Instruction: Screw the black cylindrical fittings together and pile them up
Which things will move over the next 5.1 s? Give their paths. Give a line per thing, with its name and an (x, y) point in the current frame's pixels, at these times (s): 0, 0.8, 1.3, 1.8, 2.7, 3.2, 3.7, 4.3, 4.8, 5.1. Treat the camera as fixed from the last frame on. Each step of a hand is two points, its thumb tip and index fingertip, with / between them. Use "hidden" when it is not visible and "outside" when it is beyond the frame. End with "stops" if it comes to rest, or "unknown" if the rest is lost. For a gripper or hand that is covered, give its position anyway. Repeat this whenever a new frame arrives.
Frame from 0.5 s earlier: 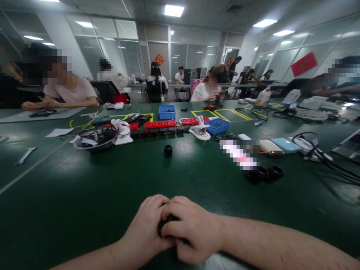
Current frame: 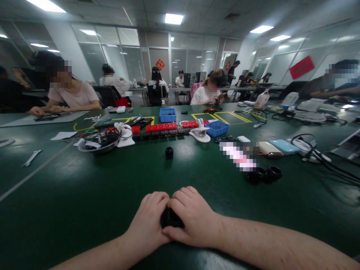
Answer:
black cylindrical fitting assembly: (171, 219) (171, 223) (170, 221) (169, 224) (169, 223) (172, 227) (174, 223) (170, 221) (175, 220) (173, 220)
left hand: (174, 229)/(172, 210) (173, 244)/(177, 199) (172, 232)/(175, 212) (168, 234)/(182, 210) (165, 236)/(177, 223) (172, 252)/(180, 195) (177, 231)/(176, 208) (173, 232)/(183, 209) (178, 247)/(172, 206) (170, 224)/(176, 205)
right hand: (162, 236)/(169, 210) (175, 245)/(163, 222) (167, 236)/(169, 216) (181, 236)/(167, 232) (171, 240)/(166, 227) (175, 250)/(162, 224) (165, 244)/(168, 216) (179, 236)/(164, 230) (168, 243)/(166, 206) (168, 229)/(167, 212)

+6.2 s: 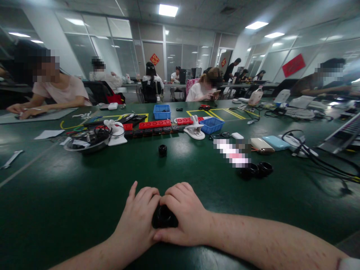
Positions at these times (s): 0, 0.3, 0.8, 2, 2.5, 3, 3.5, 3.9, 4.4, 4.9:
left hand: (164, 226)/(163, 205) (159, 223)/(166, 206) (163, 231)/(165, 217) (158, 222)/(166, 206) (165, 236)/(165, 193) (161, 225)/(166, 205) (163, 231)/(171, 208) (167, 231)/(164, 199) (160, 223)/(164, 210) (164, 232)/(170, 211)
right hand: (152, 243)/(159, 205) (159, 230)/(158, 209) (170, 234)/(157, 226) (163, 225)/(155, 217) (159, 234)/(155, 208) (155, 232)/(154, 207) (169, 229)/(155, 230) (157, 236)/(154, 204) (165, 229)/(157, 218) (172, 230)/(161, 231)

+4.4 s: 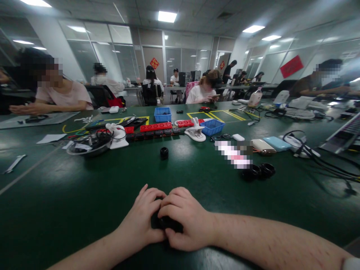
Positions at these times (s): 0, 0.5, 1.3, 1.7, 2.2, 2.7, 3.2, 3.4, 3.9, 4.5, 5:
left hand: (163, 228)/(167, 213) (167, 236)/(173, 214) (160, 228)/(170, 207) (168, 232)/(174, 211) (168, 229)/(166, 207) (161, 227)/(169, 212) (162, 239)/(176, 208) (168, 245)/(169, 199) (162, 226)/(168, 210) (168, 247)/(178, 206) (165, 230)/(167, 211)
right hand: (169, 233)/(160, 222) (176, 234)/(165, 235) (165, 230)/(159, 220) (175, 234)/(168, 237) (159, 238)/(162, 204) (165, 230)/(160, 212) (174, 236)/(157, 234) (168, 234)/(158, 208) (163, 231)/(160, 213) (173, 238)/(161, 235) (159, 239)/(160, 212)

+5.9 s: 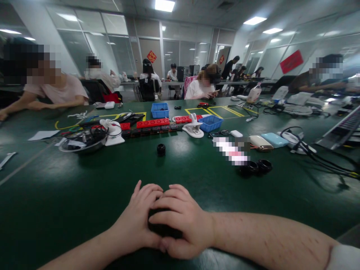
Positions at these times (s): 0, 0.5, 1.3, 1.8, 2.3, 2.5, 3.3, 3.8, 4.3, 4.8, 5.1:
left hand: (165, 250)/(167, 198) (164, 228)/(165, 205) (165, 254)/(169, 197) (159, 229)/(170, 205) (163, 237)/(173, 206) (161, 245)/(169, 194) (156, 233)/(168, 208) (160, 243)/(172, 208) (164, 233)/(165, 209) (156, 230)/(170, 219) (162, 240)/(171, 199)
right hand: (161, 242)/(151, 222) (153, 238)/(156, 213) (160, 241)/(152, 216) (161, 231)/(155, 219) (170, 233)/(161, 237) (167, 239)/(157, 230) (160, 238)/(155, 222) (170, 241)/(154, 237) (152, 248)/(155, 212) (167, 234)/(155, 234) (164, 241)/(150, 234)

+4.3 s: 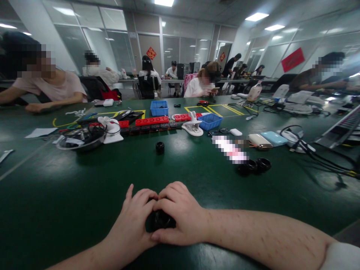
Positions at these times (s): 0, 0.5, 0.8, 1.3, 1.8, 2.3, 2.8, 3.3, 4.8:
black cylindrical fitting assembly: (161, 220) (158, 223) (159, 223) (161, 219) (157, 223) (162, 220) (160, 220) (162, 217) (165, 212)
left hand: (162, 231)/(163, 206) (154, 228)/(169, 217) (160, 238)/(170, 197) (158, 227)/(165, 210) (156, 231)/(169, 221) (165, 231)/(167, 205) (156, 228)/(166, 213) (153, 239)/(156, 181) (176, 223)/(160, 206)
right hand: (150, 246)/(153, 209) (164, 232)/(152, 232) (161, 238)/(147, 231) (153, 234)/(156, 213) (168, 234)/(156, 237) (153, 245)/(151, 210) (163, 231)/(153, 220) (176, 200)/(166, 190) (162, 234)/(166, 208)

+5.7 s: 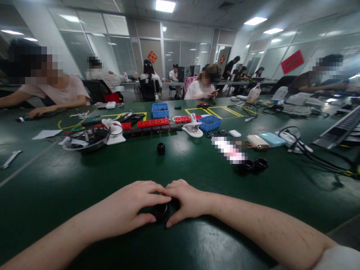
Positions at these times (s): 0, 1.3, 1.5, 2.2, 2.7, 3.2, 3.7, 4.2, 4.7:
black cylindrical fitting assembly: (162, 210) (163, 204) stops
left hand: (151, 217)/(174, 203) (154, 213)/(173, 198) (158, 211)/(171, 197) (176, 215)/(162, 196) (153, 207)/(173, 201) (164, 211)/(166, 197) (160, 204)/(171, 192) (157, 210)/(172, 199) (169, 211)/(161, 199)
right hand: (168, 229)/(160, 204) (166, 219)/(158, 199) (165, 219)/(161, 200) (162, 222)/(169, 198) (168, 217)/(161, 199) (163, 221)/(167, 198) (166, 222)/(156, 196) (165, 219)/(164, 201) (163, 225)/(164, 199)

